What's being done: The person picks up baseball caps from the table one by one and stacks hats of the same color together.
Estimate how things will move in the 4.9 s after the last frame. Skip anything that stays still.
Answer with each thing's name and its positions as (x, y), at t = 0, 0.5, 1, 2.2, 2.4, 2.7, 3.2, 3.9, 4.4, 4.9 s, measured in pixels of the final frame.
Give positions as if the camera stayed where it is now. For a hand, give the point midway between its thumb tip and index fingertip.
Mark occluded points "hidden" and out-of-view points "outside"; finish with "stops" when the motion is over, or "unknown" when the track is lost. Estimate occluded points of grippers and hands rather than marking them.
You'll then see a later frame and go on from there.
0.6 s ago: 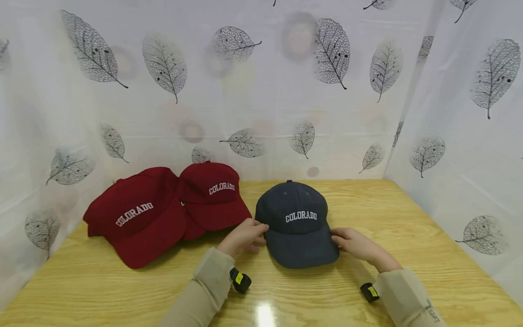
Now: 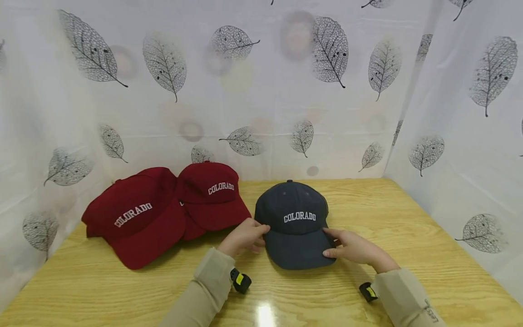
navy Colorado baseball cap: (294, 223) (294, 223) (298, 223) (328, 214) stops
left hand: (269, 231) (272, 237) (275, 236) (307, 235) stops
right hand: (322, 240) (317, 240) (321, 243) (349, 234) stops

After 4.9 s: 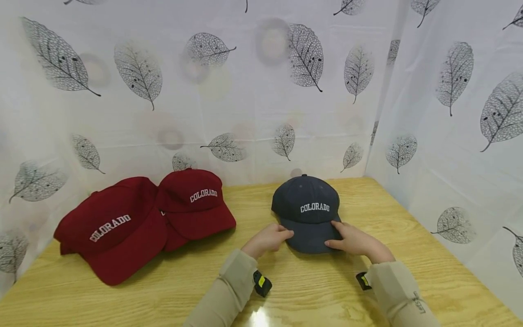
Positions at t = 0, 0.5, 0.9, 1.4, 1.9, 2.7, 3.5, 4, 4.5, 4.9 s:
red Colorado baseball cap: (195, 203) (195, 203) (195, 203) (195, 203) (194, 201) (193, 195) (181, 193) (181, 184) (204, 181) (226, 199)
left hand: (293, 236) (287, 227) (247, 221) (205, 219) (203, 228) (196, 212) (172, 203) (169, 195) (183, 194) (207, 205)
right hand: (328, 233) (321, 230) (317, 231) stops

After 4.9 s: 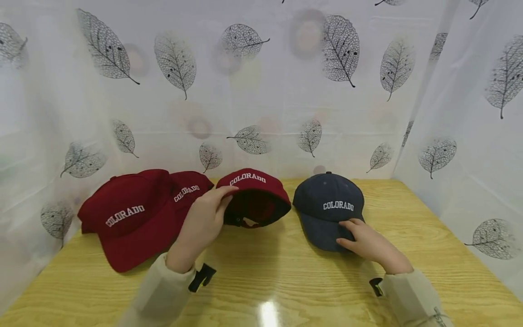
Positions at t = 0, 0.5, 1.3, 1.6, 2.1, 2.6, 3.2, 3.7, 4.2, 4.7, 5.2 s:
red Colorado baseball cap: (253, 191) (261, 213) (261, 230) (261, 235) (261, 235) (261, 235) (263, 240) (264, 245) stops
left hand: (235, 195) (256, 217) (257, 256) (254, 248) (225, 202) (231, 200) (233, 195) (235, 199) (235, 201) (240, 202) (211, 223)
right hand: (338, 235) (338, 235) (338, 235) (338, 235) (335, 219) (296, 203) (292, 203) (294, 206) (292, 204) (286, 213) (275, 254)

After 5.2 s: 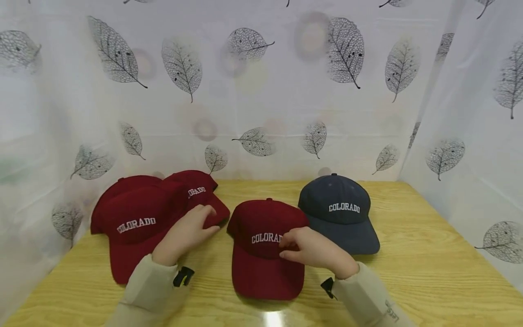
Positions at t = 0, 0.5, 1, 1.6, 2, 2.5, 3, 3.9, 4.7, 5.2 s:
red Colorado baseball cap: (268, 246) (267, 244) (264, 238) (263, 237) (263, 236) (263, 236) (263, 235) (263, 235) (263, 236) (271, 236)
red Colorado baseball cap: (139, 227) (139, 227) (137, 228) (136, 225) (136, 223) (136, 215) (139, 209) (164, 190) (228, 184) (257, 197)
left hand: (216, 224) (192, 250) (183, 248) (184, 242) (183, 234) (178, 234) (174, 211) (172, 197) (220, 201) (270, 212)
right hand: (280, 255) (275, 268) (274, 267) unknown

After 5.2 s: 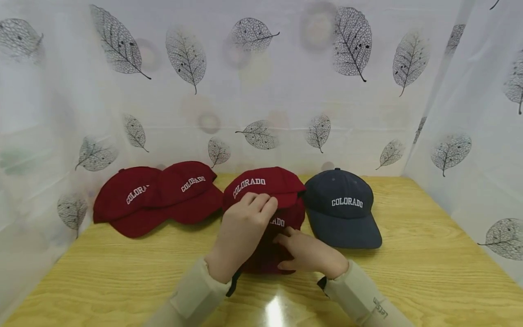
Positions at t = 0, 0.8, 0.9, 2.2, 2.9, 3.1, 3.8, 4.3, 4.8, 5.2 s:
red Colorado baseball cap: (273, 229) (270, 250) (270, 250) (270, 254) hidden hidden hidden hidden hidden hidden
red Colorado baseball cap: (260, 192) (268, 196) (267, 197) (263, 209) (263, 218) (264, 221) (269, 222) (269, 223) (269, 222) (269, 217)
left hand: (272, 205) (284, 214) (283, 215) (275, 229) (274, 251) (275, 258) (275, 260) (275, 262) (274, 259) (275, 251)
right hand: (276, 256) (271, 251) (271, 251) (281, 256) (294, 257) (290, 253) (287, 256) (287, 258) (284, 256) (283, 250)

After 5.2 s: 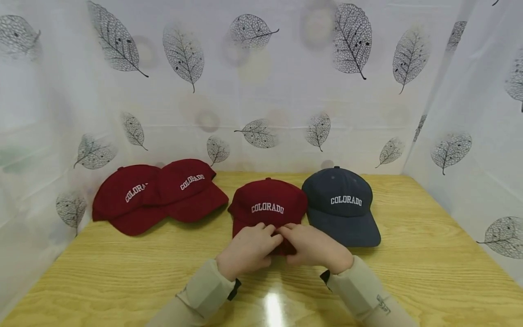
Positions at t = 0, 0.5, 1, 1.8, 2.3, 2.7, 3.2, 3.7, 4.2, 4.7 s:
red Colorado baseball cap: (267, 215) (268, 209) (269, 203) (269, 206) (265, 221) (265, 222) (267, 225) (267, 229) (268, 231) (269, 236)
left hand: (274, 250) (281, 239) (280, 234) (276, 236) (269, 241) (249, 238) (243, 237) (229, 205) (235, 195) (235, 191)
right hand: (282, 248) (283, 240) (283, 226) (280, 231) (281, 249) (283, 246) (290, 247) (299, 215) (299, 195) (301, 197)

